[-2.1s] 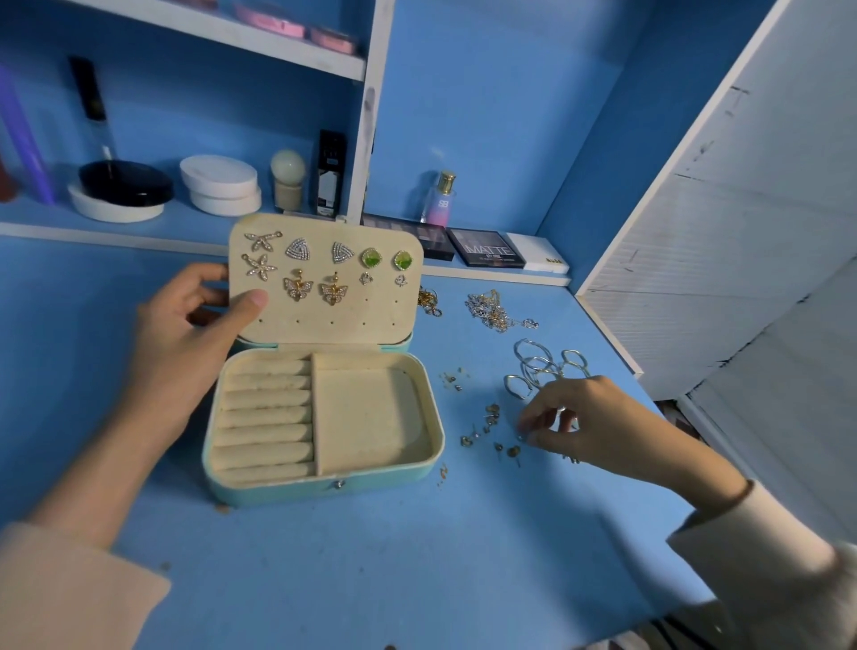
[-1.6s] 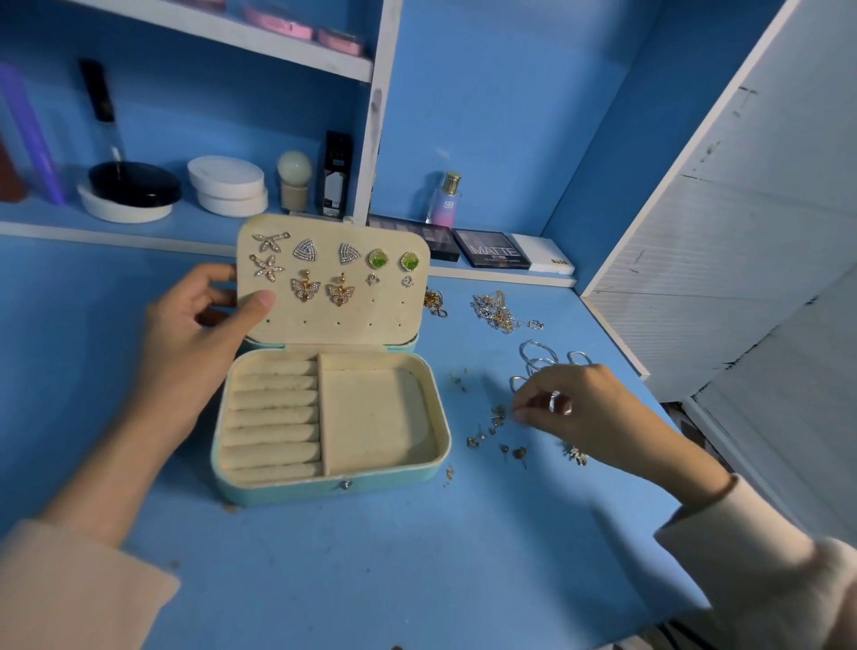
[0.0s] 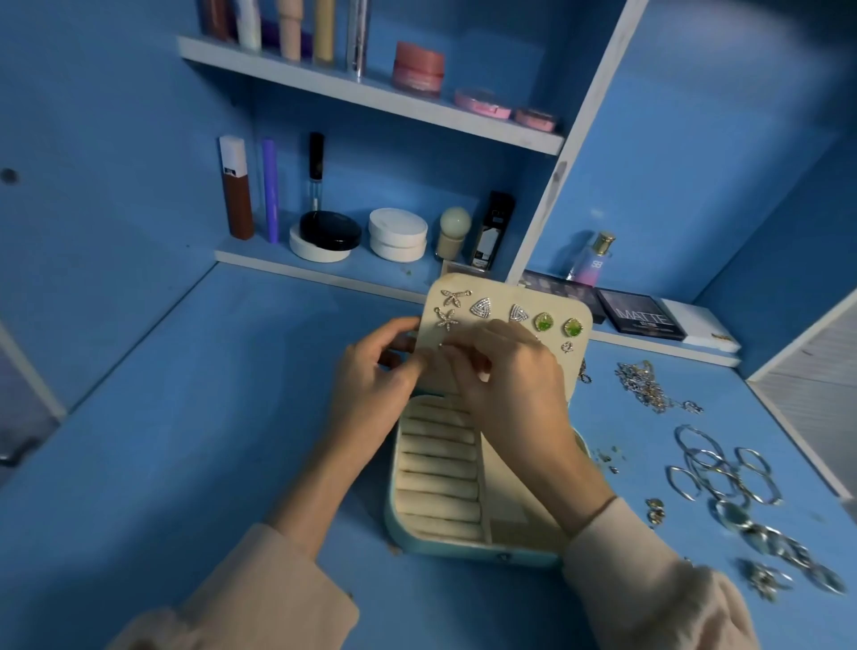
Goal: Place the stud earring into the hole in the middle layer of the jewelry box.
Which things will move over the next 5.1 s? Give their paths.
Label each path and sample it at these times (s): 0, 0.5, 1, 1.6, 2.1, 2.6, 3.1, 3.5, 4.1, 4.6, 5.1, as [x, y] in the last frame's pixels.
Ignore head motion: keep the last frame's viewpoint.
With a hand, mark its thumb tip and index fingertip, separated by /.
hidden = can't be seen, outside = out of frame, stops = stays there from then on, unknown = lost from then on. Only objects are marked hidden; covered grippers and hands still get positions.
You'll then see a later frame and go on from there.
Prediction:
cream earring holder panel: [506, 335] [503, 343] [503, 342] [503, 341] [503, 343] [525, 397] [526, 411] [525, 411] [523, 416] [525, 410] [520, 365]
left hand: [434, 346]/[444, 320] [442, 344]/[440, 330] [440, 344]/[439, 330] [440, 344]/[441, 331] [438, 345]/[437, 332] [452, 386]/[427, 372] [425, 386]/[419, 384] [424, 383]/[421, 383] [417, 388]/[415, 387] [425, 382]/[420, 384] [448, 369]/[426, 357]
right hand: [451, 346]/[444, 345] [558, 385]/[542, 383] [632, 446]/[620, 446] [609, 469]/[622, 471] [613, 462]/[617, 466] [613, 342]/[612, 351] [451, 372]/[444, 380] [444, 376]/[441, 384] [433, 386]/[436, 392] [442, 385]/[437, 393] [598, 375]/[577, 377]

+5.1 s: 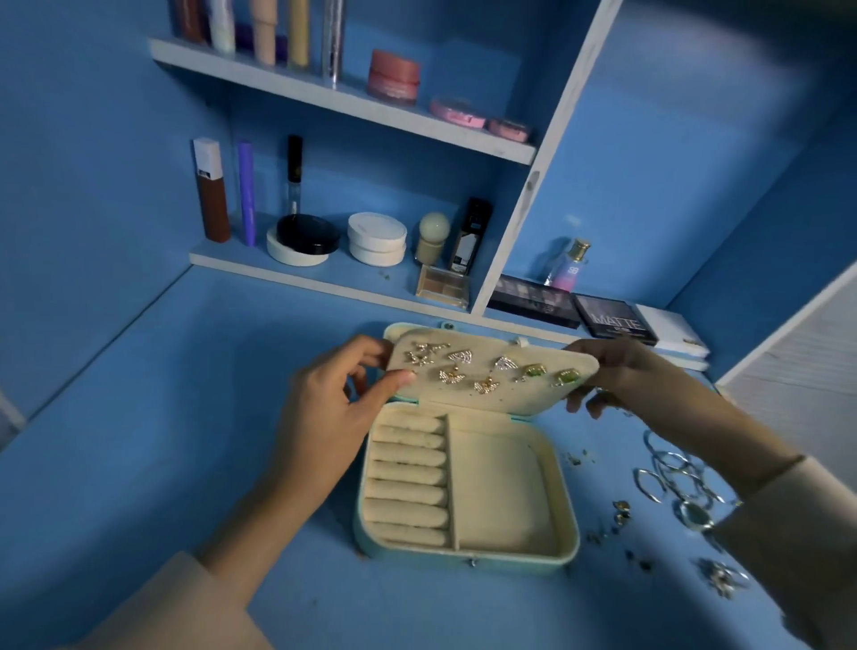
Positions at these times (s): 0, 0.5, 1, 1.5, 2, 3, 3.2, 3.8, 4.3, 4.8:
cream earring holder panel: [489, 371] [476, 353] [476, 350] [472, 349] [477, 351] [480, 346] [478, 345] [478, 345] [479, 344] [470, 348]
small stud earring: hidden hidden hidden [602, 526] [515, 425] [443, 371] [442, 370] [443, 361] [444, 362] hidden
left hand: [418, 375]/[397, 363] [407, 358]/[403, 344] [401, 362]/[423, 346] [400, 361]/[406, 341] [407, 364]/[403, 342] [441, 355]/[403, 347] [441, 356]/[403, 348] [441, 355]/[404, 350] [444, 359]/[405, 350] [453, 360]/[407, 347]
right hand: [568, 379]/[546, 382] [600, 468]/[590, 472] [616, 540]/[609, 526] [600, 527]/[603, 526] [519, 425]/[516, 426] [453, 377]/[449, 378] [453, 373]/[448, 374] [454, 364]/[452, 367] [452, 362]/[450, 363] [472, 345]/[485, 277]

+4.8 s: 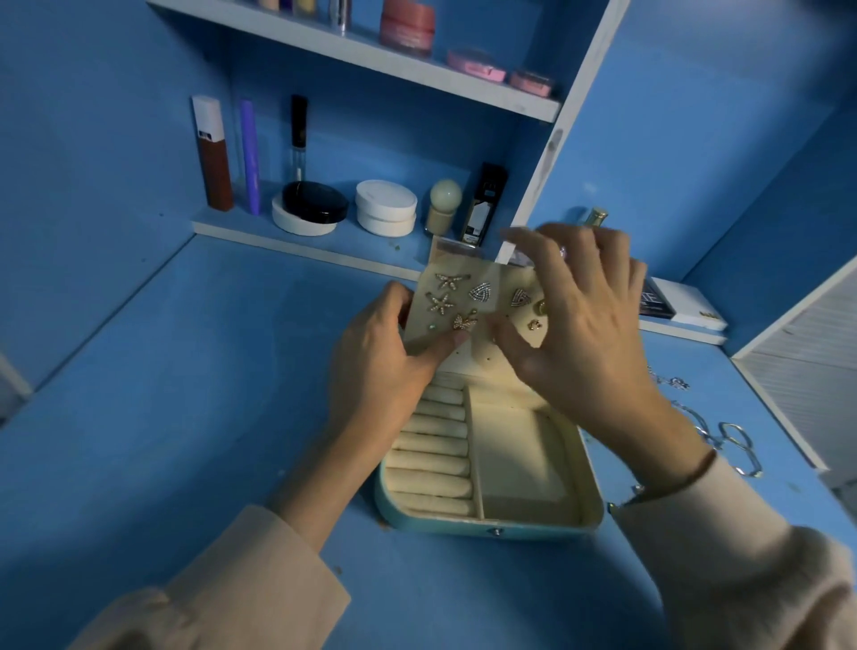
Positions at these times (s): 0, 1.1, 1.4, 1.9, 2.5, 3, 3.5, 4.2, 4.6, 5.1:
cream earring holder panel: [493, 316] [484, 321] [489, 329] [488, 370] [509, 391] stops
left hand: [474, 328]/[425, 316] [436, 372]/[444, 355] [438, 362]/[459, 347] [430, 349]/[443, 356] [421, 378]/[426, 376] stops
right hand: [495, 312]/[509, 241] [474, 326]/[487, 257] [481, 330]/[494, 269] [512, 424]/[493, 345] [633, 407]/[619, 402] [600, 440]/[599, 436] [605, 435]/[604, 434] [614, 443]/[615, 441] [613, 441]/[613, 441] [625, 453]/[615, 450]

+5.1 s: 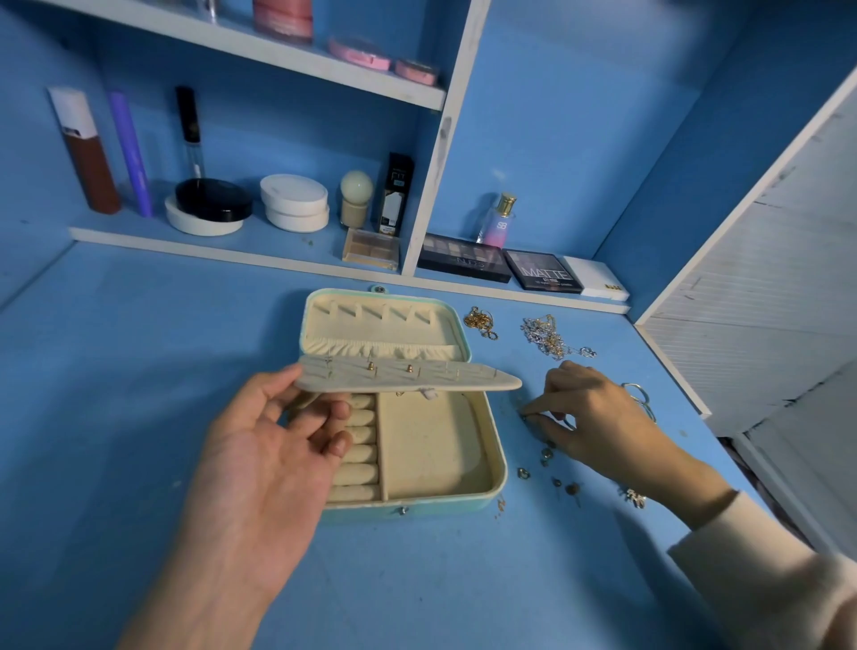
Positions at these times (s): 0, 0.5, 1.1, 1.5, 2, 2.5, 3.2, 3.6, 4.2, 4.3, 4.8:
cream earring holder panel: [404, 374] [404, 375] [396, 377] [391, 379] [394, 382] [392, 379] [387, 374] [386, 374] [388, 377] [392, 378] [399, 383]
right hand: [535, 421]/[526, 420] [527, 424]/[524, 423] [384, 344]/[377, 349] [373, 352]/[367, 356] [371, 354]/[369, 359] [374, 352]/[369, 355] [378, 347]/[373, 352] [377, 351]/[371, 354] [374, 354]/[369, 357] [371, 355]/[367, 362] [367, 363]/[378, 373]

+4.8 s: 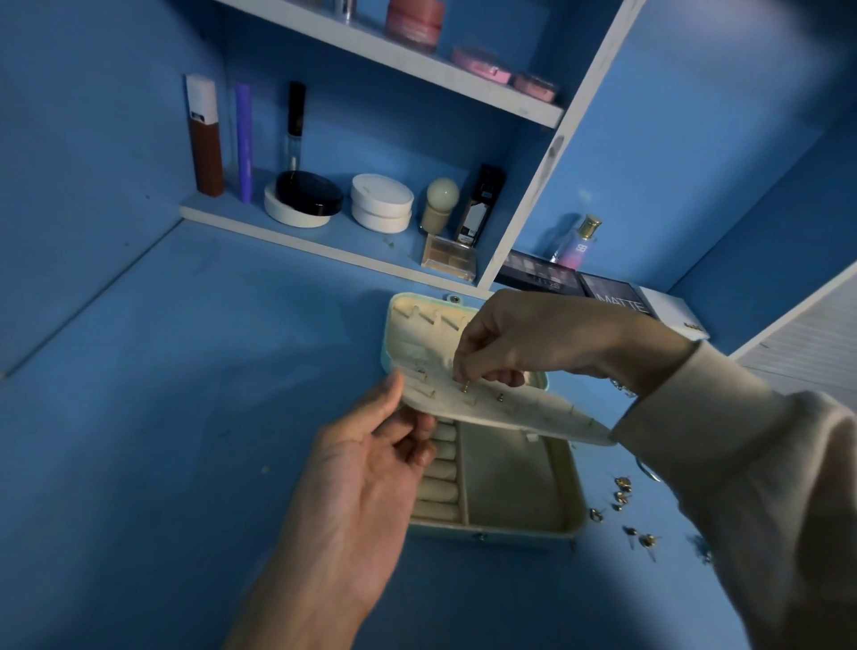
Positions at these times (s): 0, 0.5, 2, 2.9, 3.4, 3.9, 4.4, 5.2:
cream earring holder panel: [499, 406] [504, 374] [476, 318] [484, 320] stops
small stud earring: hidden hidden [628, 493] [589, 431] [510, 357] [485, 329] stops
left hand: [409, 378]/[429, 369] [402, 354]/[426, 358] [406, 334]/[411, 283] [457, 330]/[420, 283] [488, 334]/[415, 277] [478, 323]/[416, 274] stops
right hand: [454, 377]/[462, 389] [587, 366]/[555, 367] [641, 490]/[626, 490] [591, 434]/[593, 433] [514, 364]/[512, 356] [508, 340]/[489, 326] [503, 343]/[489, 334] [490, 343]/[484, 333]

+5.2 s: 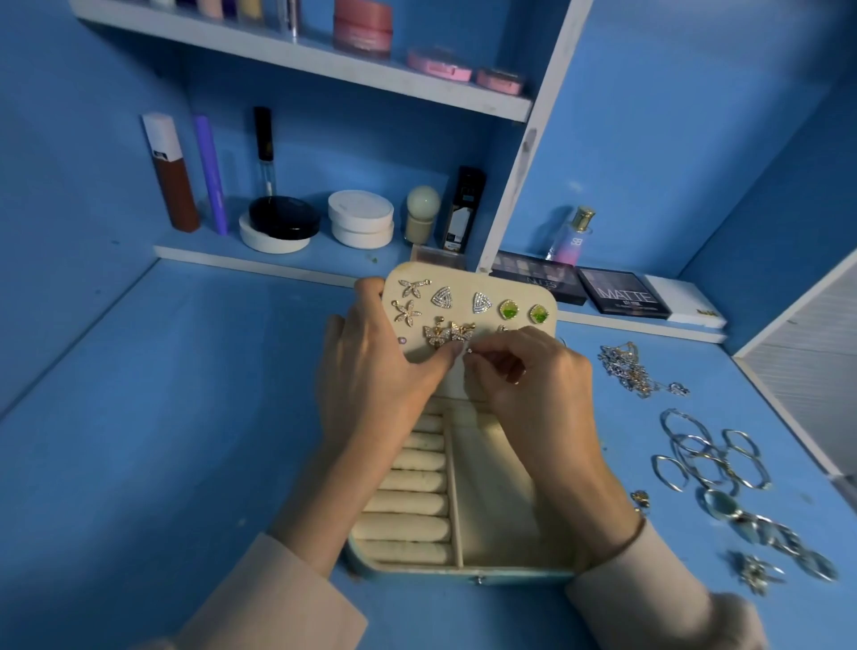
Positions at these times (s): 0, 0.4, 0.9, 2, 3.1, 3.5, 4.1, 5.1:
cream earring holder panel: [467, 332] [469, 333] [467, 332] [468, 335] [469, 337] [476, 387] [483, 434] [480, 434]
left hand: [468, 339]/[391, 291] [468, 335]/[395, 292] [460, 334]/[390, 294] [465, 334]/[391, 291] [449, 366]/[473, 351] [416, 361]/[448, 360] [441, 444]/[445, 392] [435, 446]/[439, 389]
right hand: [479, 359]/[470, 348] [545, 364]/[527, 347] [620, 452]/[611, 452] [494, 283]/[487, 286] [514, 298]/[512, 301] [562, 400]/[560, 398] [491, 389]/[485, 394] [480, 397]/[474, 402]

